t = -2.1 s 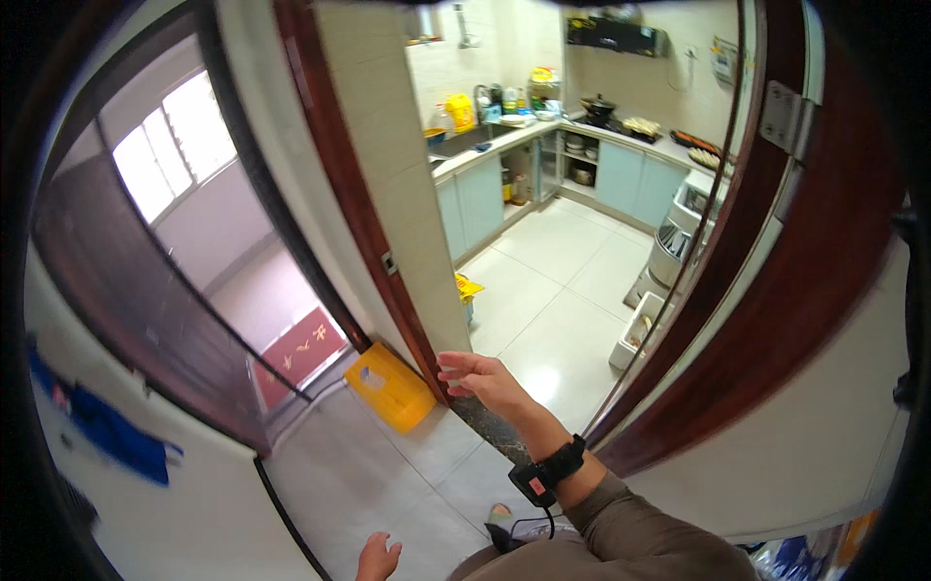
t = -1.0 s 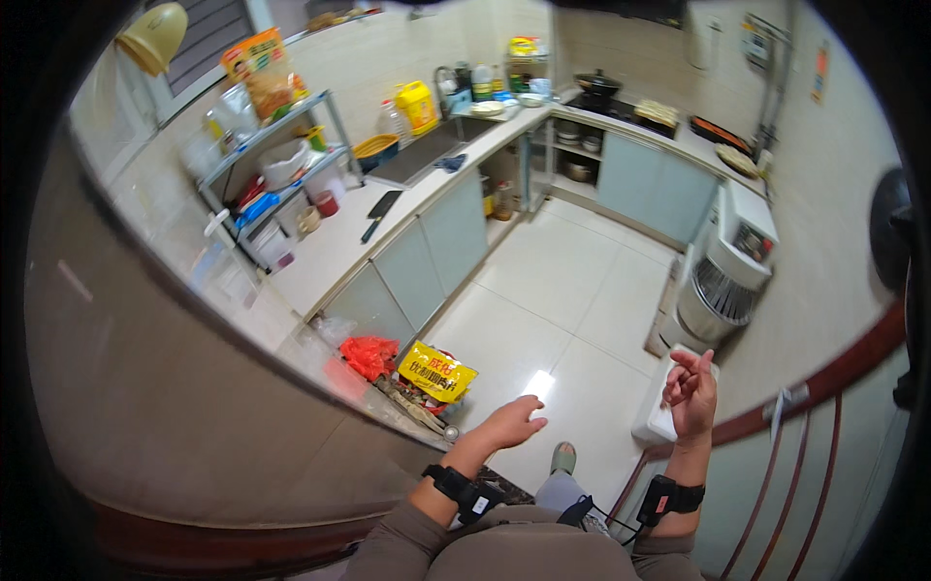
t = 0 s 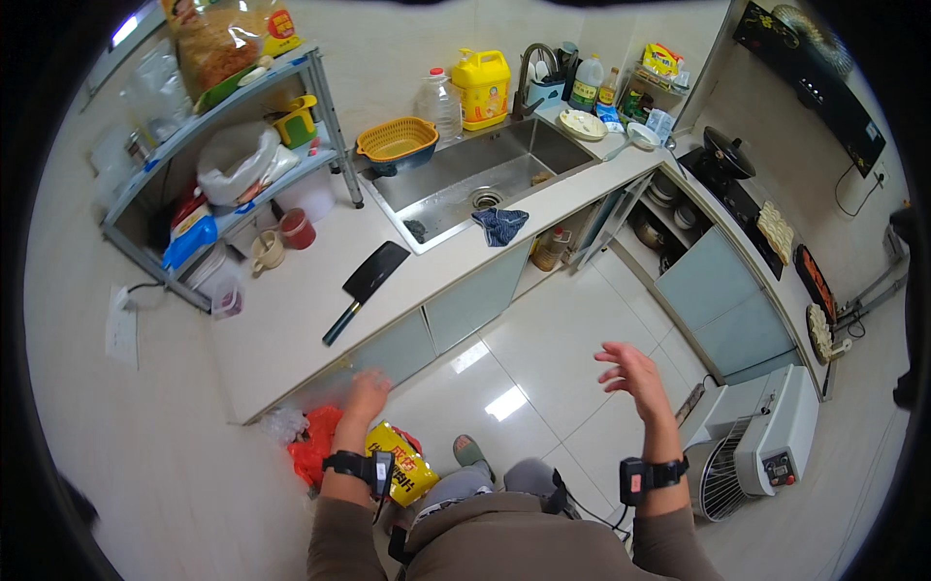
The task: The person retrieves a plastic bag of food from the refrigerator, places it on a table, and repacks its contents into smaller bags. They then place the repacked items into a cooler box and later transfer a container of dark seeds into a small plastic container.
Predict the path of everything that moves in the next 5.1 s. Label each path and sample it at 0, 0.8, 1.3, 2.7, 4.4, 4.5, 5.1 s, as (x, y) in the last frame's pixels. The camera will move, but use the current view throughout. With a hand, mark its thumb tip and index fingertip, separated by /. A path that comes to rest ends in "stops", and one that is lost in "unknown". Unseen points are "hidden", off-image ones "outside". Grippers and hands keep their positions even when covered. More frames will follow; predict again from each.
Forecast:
black cleaver: (370, 280) (371, 287) (283, 409) (283, 332) (268, 328) stops
dark blue dishcloth: (500, 225) (469, 250) (350, 273) hidden hidden hidden hidden
round jar of red paste: (297, 229) (297, 229) (297, 229) (297, 229) (280, 300) (282, 304) (280, 331)
small clear tub with purple contents: (225, 299) (225, 299) (225, 299) (225, 299) (268, 313) (269, 316) (293, 346)
left hand: (387, 385)/(378, 372) (363, 350)/(355, 345) (328, 462)/(322, 470) (288, 382)/(277, 377) (268, 315)/(281, 299) (268, 318)/(282, 300) (271, 336)/(275, 313)
right hand: (625, 347)/(604, 349) (474, 266)/(469, 249) (340, 307)/(340, 278) (351, 266)/(343, 241) (275, 290)/(252, 262) (277, 295)/(252, 270) (279, 321)/(252, 304)

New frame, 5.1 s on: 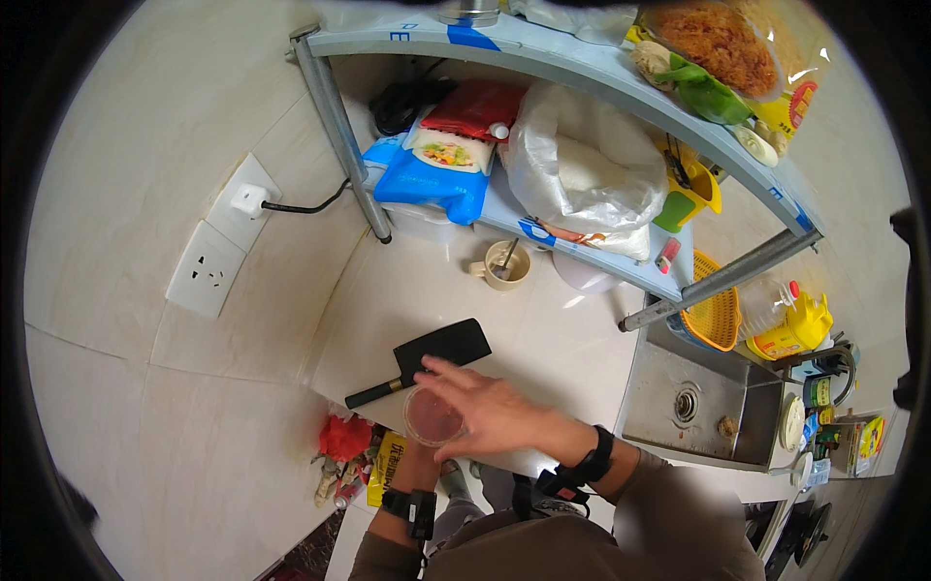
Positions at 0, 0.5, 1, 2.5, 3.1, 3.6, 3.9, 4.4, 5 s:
round jar of red paste: (435, 415) (402, 486) outside outside (165, 559) (130, 469) (148, 418) (200, 378) (240, 374)
small clear tub with purple contents: (432, 425) (428, 460) (380, 569) outside (166, 552) (137, 469) (157, 420) (208, 385) (235, 390)
cream mug with a metal utensil: (505, 264) (510, 267) (492, 378) outside (193, 510) (188, 464) (205, 461) (227, 428) (241, 427)
left hand: (420, 393)/(446, 374) (371, 460)/(398, 447) (345, 566)/(365, 552) outside (168, 560)/(174, 555) (133, 460)/(144, 458) (151, 405)/(163, 408) (203, 370)/(214, 373) (233, 367)/(243, 375)
right hand: (446, 432)/(434, 368) (514, 276)/(507, 277) (504, 385)/(492, 388) outside (198, 511)/(202, 514) (193, 466)/(198, 460) (211, 468)/(217, 460) (232, 432)/(240, 428) (245, 432)/(253, 424)

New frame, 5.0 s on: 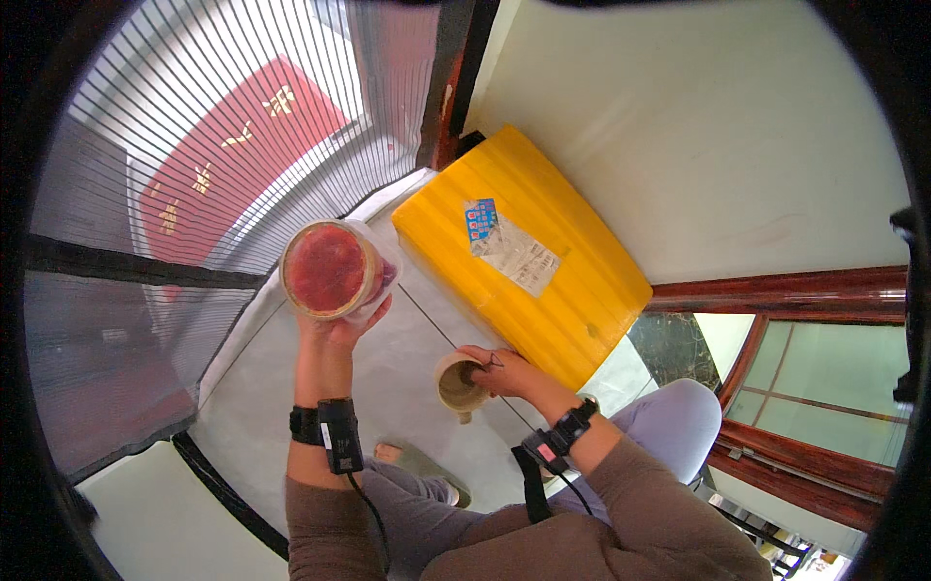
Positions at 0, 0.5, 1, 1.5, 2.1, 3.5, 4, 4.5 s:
round jar of red paste: (332, 270) (324, 265) (325, 270) (346, 267) (261, 334) (235, 498) (231, 510) (264, 436)
small clear tub with purple contents: (375, 272) (366, 285) (355, 303) (376, 297) (304, 335) (266, 472) (258, 480) (307, 416)
cream mug with a metal utensil: (461, 383) (499, 377) (502, 352) (609, 228) (544, 285) (459, 350) (287, 245) (387, 338)
white foam cooler box: (512, 264) (512, 264) (512, 264) (516, 259) (456, 309) (393, 292) stops
yellow-taped cooler lid: (522, 254) (522, 254) (522, 254) (519, 252) (458, 303) (403, 301) (291, 229) (277, 173)
left hand: (304, 258)/(342, 248) (291, 260)/(334, 246) (287, 267)/(328, 248) (306, 257)/(351, 248) (233, 323)/(276, 309) (220, 494)/(242, 468) (219, 506)/(236, 480) (262, 444)/(274, 404)
right hand: (474, 378)/(458, 354) (514, 372)/(492, 341) (525, 341)/(506, 306) (619, 237)/(609, 228) (552, 290)/(538, 290) (475, 347)/(461, 343) (356, 207)/(333, 193) (403, 325)/(411, 313)

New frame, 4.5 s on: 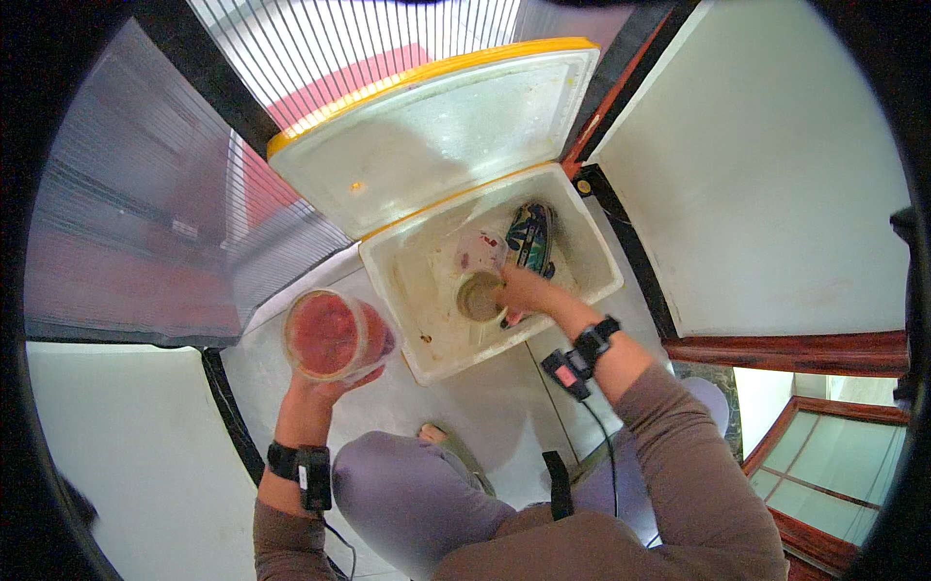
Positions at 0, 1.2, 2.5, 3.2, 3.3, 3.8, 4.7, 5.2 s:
blue striped cloth: (521, 308) (521, 308) (521, 308) (521, 308) (521, 308) (521, 308) (521, 308) (530, 292)
round jar of red paste: (333, 336) (342, 289) (437, 282) (456, 249) (496, 252) (487, 266) stops
small clear tub with purple contents: (378, 340) (375, 312) hidden hidden hidden (422, 273) stops
cream mug with a metal utensil: (482, 296) (462, 316) stops
clear tub with dark red bits: (480, 251) (480, 251) (480, 251) (480, 251) (480, 251) (480, 251) (563, 235) (636, 241)
empty clear lidded container: hidden hidden (457, 242) (604, 230) (610, 235) (612, 250) (596, 258) (663, 266)
left hand: (332, 337)/(354, 315) (358, 320)/(359, 288) (419, 248)/(430, 247) (442, 287)/(439, 231) (474, 294)/(474, 237) (482, 294)/(477, 254) (553, 226)/(568, 243) (498, 316)/(505, 312)
right hand: (493, 296)/(500, 291) (459, 267)/(457, 242) (480, 230)/(457, 236) (629, 227)/(605, 222) (634, 234)/(612, 228) (636, 248)/(616, 242) (635, 250)/(602, 239) (703, 266)/(662, 243)

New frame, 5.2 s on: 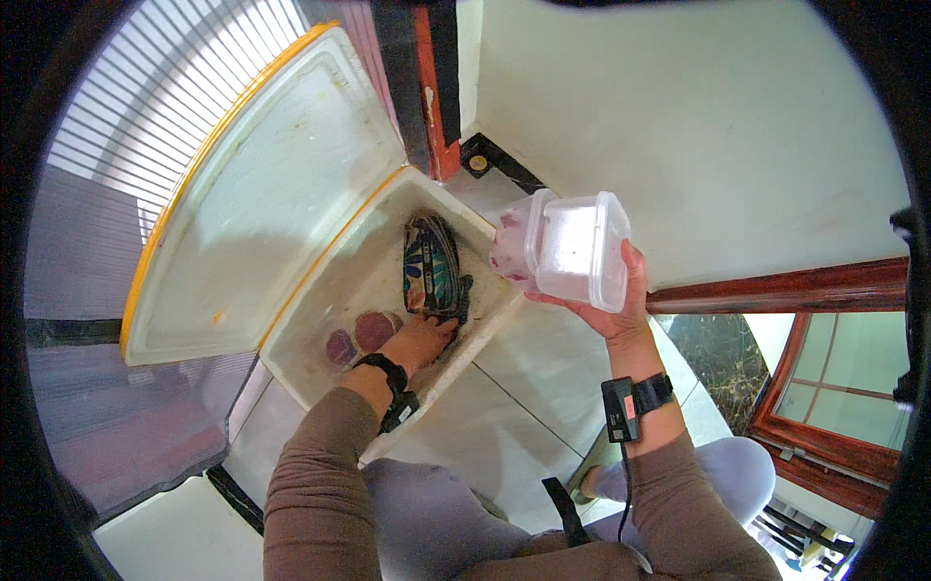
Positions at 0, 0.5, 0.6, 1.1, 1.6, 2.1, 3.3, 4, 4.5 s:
blue striped cloth: (455, 314) (384, 293) (357, 329) (223, 472) (200, 327) (258, 484) hidden hidden hidden
yellow-taped cooler lid: (266, 208) (266, 208) (266, 208) (266, 208) (290, 215) (370, 315) (548, 253) (548, 253) hidden
clear tub with dark red bits: (522, 244) (642, 287) (692, 335) hidden hidden hidden hidden hidden hidden
empty clear lidded container: (580, 251) (684, 295) (729, 335) hidden hidden hidden hidden hidden hidden
left hand: (435, 349)/(443, 339) (351, 284)/(364, 292) (312, 286)/(334, 292) (108, 235)/(198, 256) (196, 282)/(191, 246) (271, 425)/(279, 400) unknown
right hand: (635, 235)/(573, 214) (736, 267)/(655, 257) (774, 294)/(692, 288) unknown

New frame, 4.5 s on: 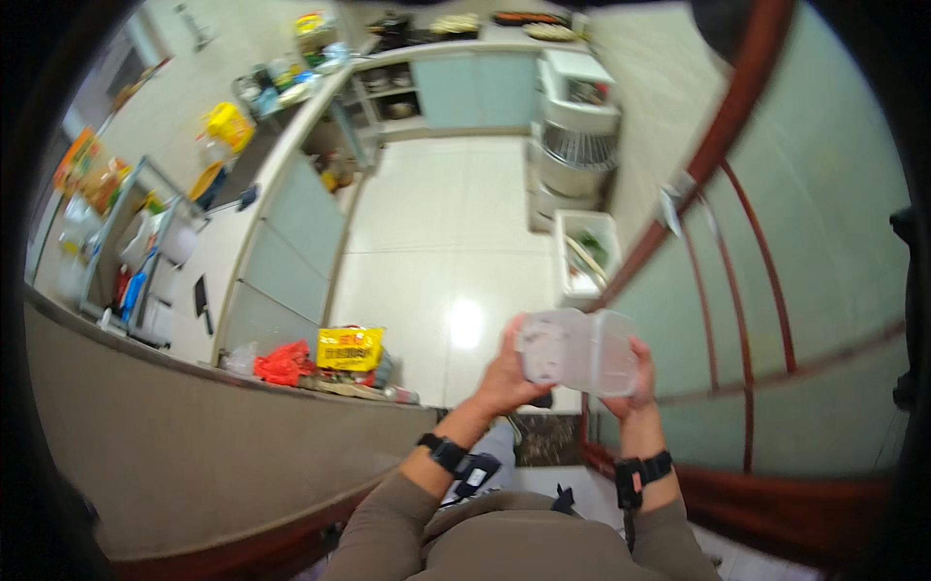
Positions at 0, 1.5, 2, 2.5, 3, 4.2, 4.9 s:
blue striped cloth: hidden (232, 261) (207, 258) (207, 258) (207, 258) hidden hidden
clear tub with dark red bits: (548, 349) (206, 258) (185, 268) (185, 268) (185, 268) hidden hidden
empty clear lidded container: (605, 353) (276, 164) (238, 196) (240, 237) (380, 359) outside outside
left hand: (556, 385)/(519, 314) (219, 253)/(199, 278) (211, 259)/(199, 278) (246, 218)/(230, 265) (412, 361)/(376, 379) outside outside
right hand: (634, 336)/(601, 323) (275, 147)/(274, 164) (235, 182)/(240, 198) (229, 231)/(242, 250) (326, 328)/(346, 318) outside outside

